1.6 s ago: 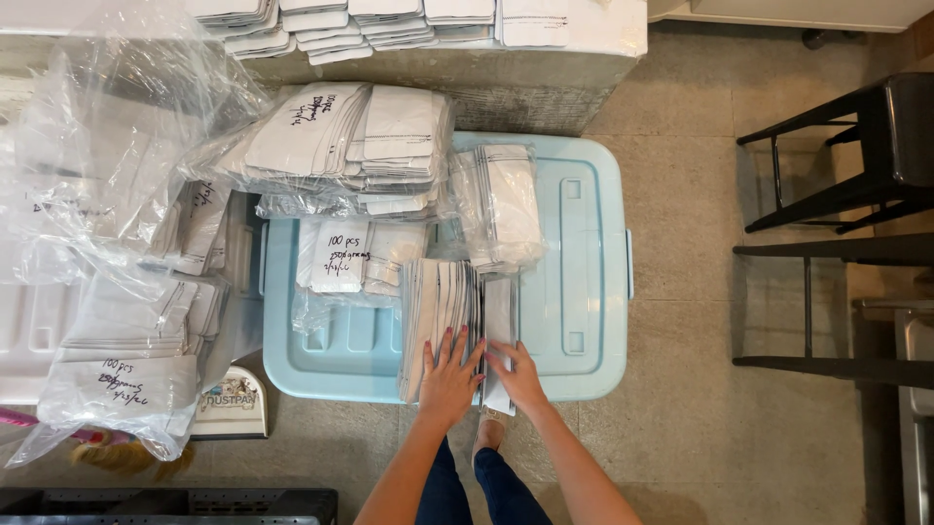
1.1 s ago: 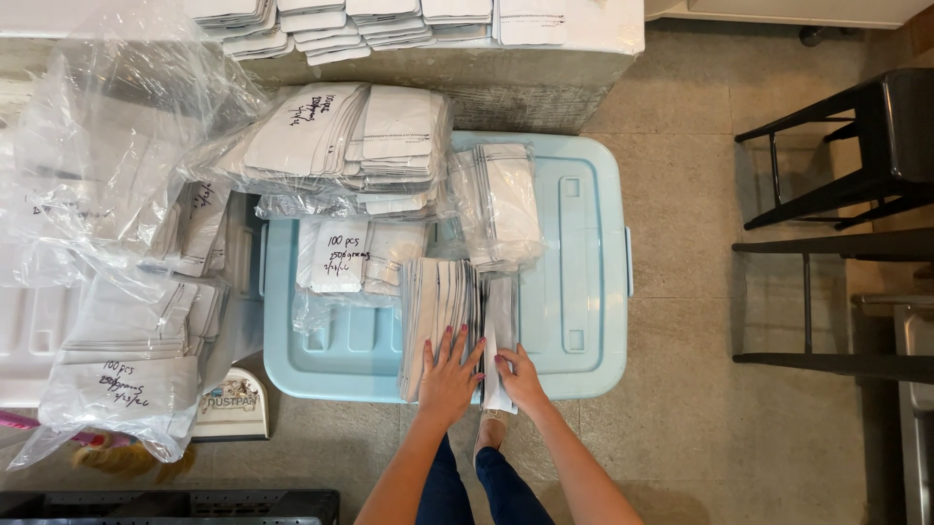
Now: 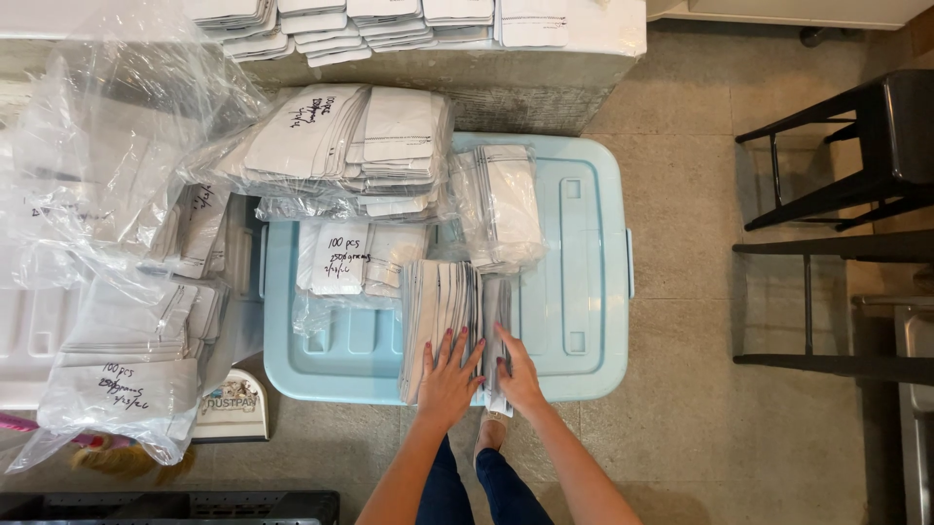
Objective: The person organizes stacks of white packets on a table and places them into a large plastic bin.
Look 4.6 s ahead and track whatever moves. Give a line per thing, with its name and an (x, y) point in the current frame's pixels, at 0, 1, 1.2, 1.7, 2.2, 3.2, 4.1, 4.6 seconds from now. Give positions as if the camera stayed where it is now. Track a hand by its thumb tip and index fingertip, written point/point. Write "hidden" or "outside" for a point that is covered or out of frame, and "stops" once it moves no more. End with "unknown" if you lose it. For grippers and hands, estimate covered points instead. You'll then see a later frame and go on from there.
left hand: (485, 376)/(484, 341) (489, 378)/(477, 336) (488, 378)/(477, 336) (484, 375)/(477, 337) (484, 376)/(476, 338) (483, 377)/(475, 340) (465, 372)/(471, 343) (466, 373)/(470, 347)
right hand: (499, 361)/(494, 321) (486, 352)/(484, 339) (490, 348)/(485, 346) (499, 347)/(486, 333) (478, 357)/(479, 340) (481, 355)/(480, 338) (473, 358)/(478, 342) (497, 348)/(487, 342)

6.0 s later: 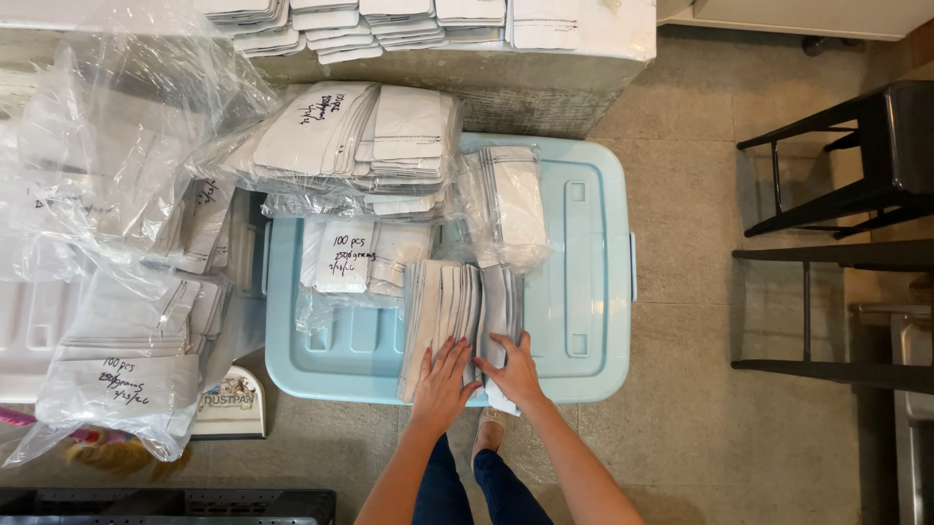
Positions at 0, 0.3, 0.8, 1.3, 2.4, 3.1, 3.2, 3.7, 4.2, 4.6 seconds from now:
large stack of white packets: (441, 330) (442, 330) (441, 330) (444, 333) (450, 341) (447, 340) (448, 334) (445, 318) (458, 320) (462, 317)
small stack of white packets: (502, 335) (502, 334) (502, 336) (509, 338) (587, 216) stops
small clear plastic bag of packets: (504, 207) (504, 207) (504, 207) (504, 207) (504, 207) (491, 202) (492, 202) (563, 287) (285, 388) (318, 361)
left hand: (479, 381)/(469, 345) (480, 381)/(469, 345) (479, 382)/(469, 346) (468, 384)/(471, 355) (471, 398)/(470, 368) (462, 399)/(466, 367) (459, 395)/(464, 366) (469, 402)/(458, 360) (472, 431)/(459, 391) (452, 407)/(456, 379)
right hand: (473, 358)/(490, 334) (479, 357)/(489, 334) (486, 356)/(504, 316) (515, 340)/(523, 335) (597, 218)/(625, 205) (494, 236)/(516, 216) (506, 236)/(514, 214) (572, 331)/(599, 327) (339, 374)/(339, 349) (402, 342)/(409, 323)

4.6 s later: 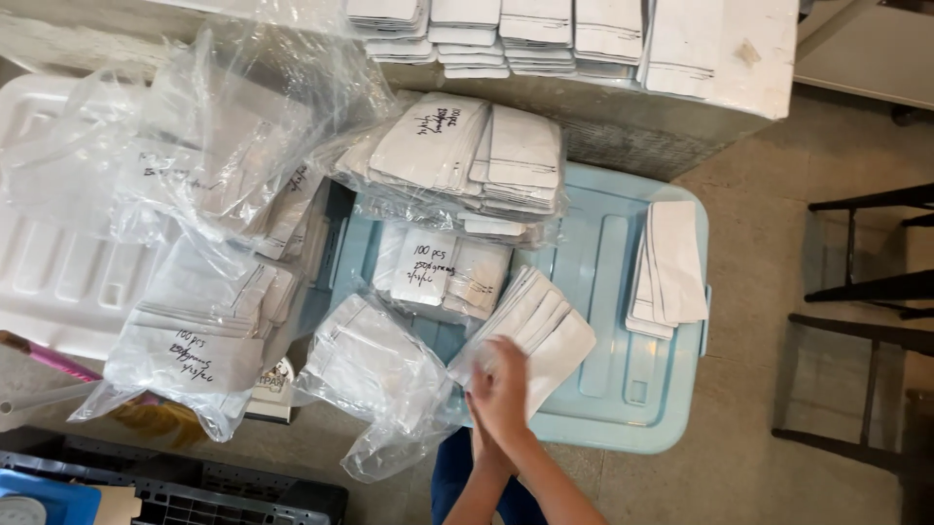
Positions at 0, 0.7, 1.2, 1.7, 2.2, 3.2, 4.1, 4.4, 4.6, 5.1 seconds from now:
left hand: (505, 434)/(510, 405) (524, 356)/(482, 327) (542, 367)/(498, 334) (522, 352)/(477, 330) (523, 365)/(516, 346) (541, 358)/(523, 353) (537, 361)/(492, 327) (536, 370)/(494, 334) (538, 383)/(502, 337) (557, 369)/(494, 313)
right hand: (472, 361)/(482, 343) (536, 358)/(564, 340) (553, 345)/(572, 341) (548, 339)/(544, 339) (553, 353)/(556, 342) (549, 348)/(559, 334) (538, 351)/(571, 333) (540, 343)/(565, 334) (542, 345)/(565, 330) (559, 357)/(558, 342)

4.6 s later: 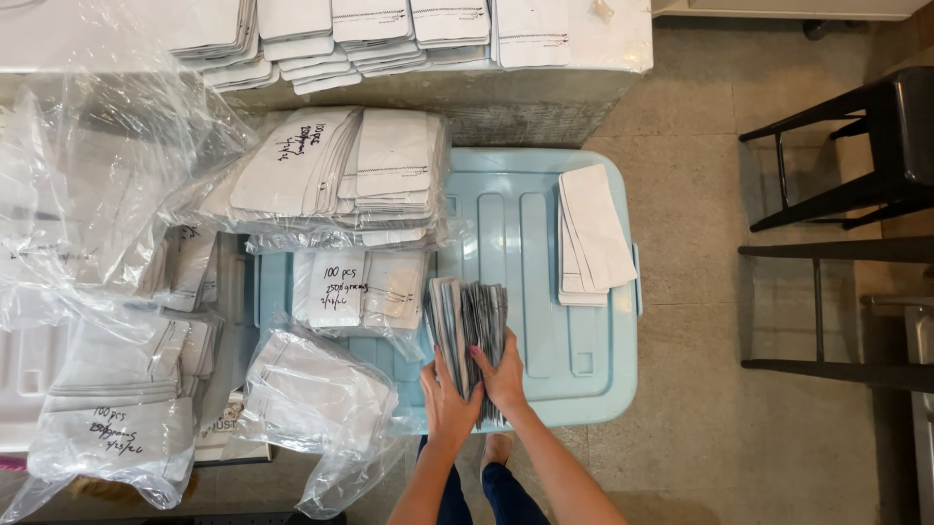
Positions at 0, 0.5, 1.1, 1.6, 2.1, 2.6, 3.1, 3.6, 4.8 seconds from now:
left hand: (480, 383)/(434, 346) (492, 367)/(419, 325) (494, 381)/(423, 335) (481, 379)/(417, 332) stops
right hand: (474, 345)/(499, 324) (498, 351)/(498, 336) (509, 350)/(504, 339) (479, 355)/(487, 340) (494, 357)/(492, 340) (511, 358)/(500, 333) (485, 355)/(485, 349) (504, 359)/(493, 331) (497, 356)/(483, 341)

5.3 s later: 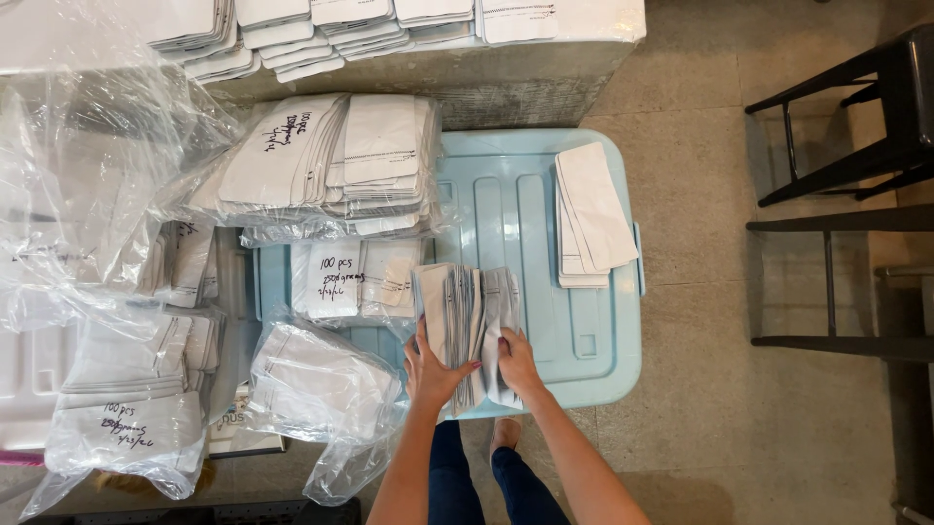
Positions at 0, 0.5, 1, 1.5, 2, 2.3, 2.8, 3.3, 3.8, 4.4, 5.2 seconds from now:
right hand: (500, 337)/(490, 330) (478, 335)/(482, 325) (499, 341)/(490, 311) (489, 332)/(483, 326) (495, 339)/(479, 310) (476, 329)/(478, 324) (492, 331)/(485, 319) (477, 331)/(476, 322) (493, 330)/(485, 324) (476, 329)/(473, 321) (486, 337)/(506, 297)

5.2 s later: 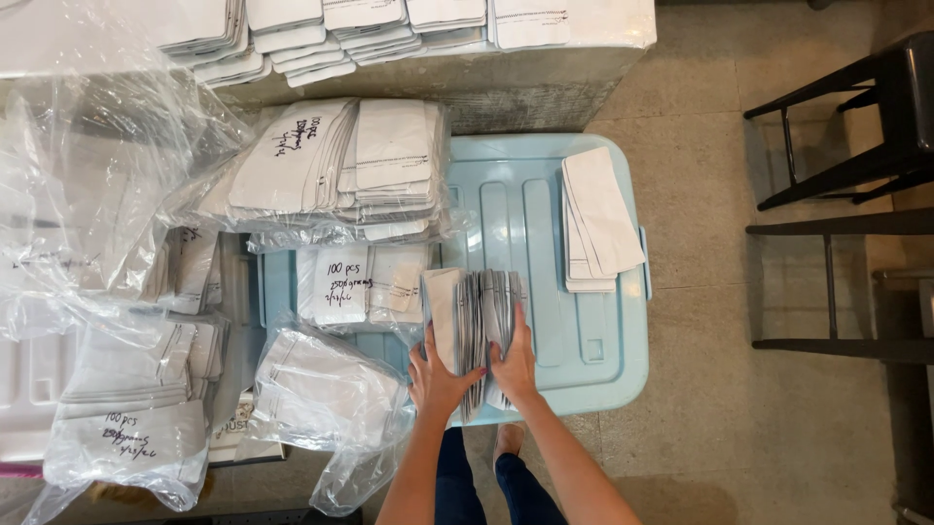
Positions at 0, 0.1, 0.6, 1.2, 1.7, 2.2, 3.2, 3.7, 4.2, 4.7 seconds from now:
small stack of white packets: (506, 338) (507, 336) (523, 277) (534, 232) (534, 228) (530, 229) (510, 224) (518, 221) (536, 228) (536, 228)
left hand: (488, 368)/(425, 325) (484, 368)/(424, 325) (471, 373)/(428, 329) stops
right hand: (495, 342)/(515, 301) (494, 339)/(533, 305) (535, 272)/(537, 269) (549, 235)/(563, 192) (543, 225)/(540, 193) (590, 222)/(637, 201) (501, 250)/(537, 223) (541, 237)/(547, 231) (568, 232)/(586, 218) (573, 227)/(622, 222)

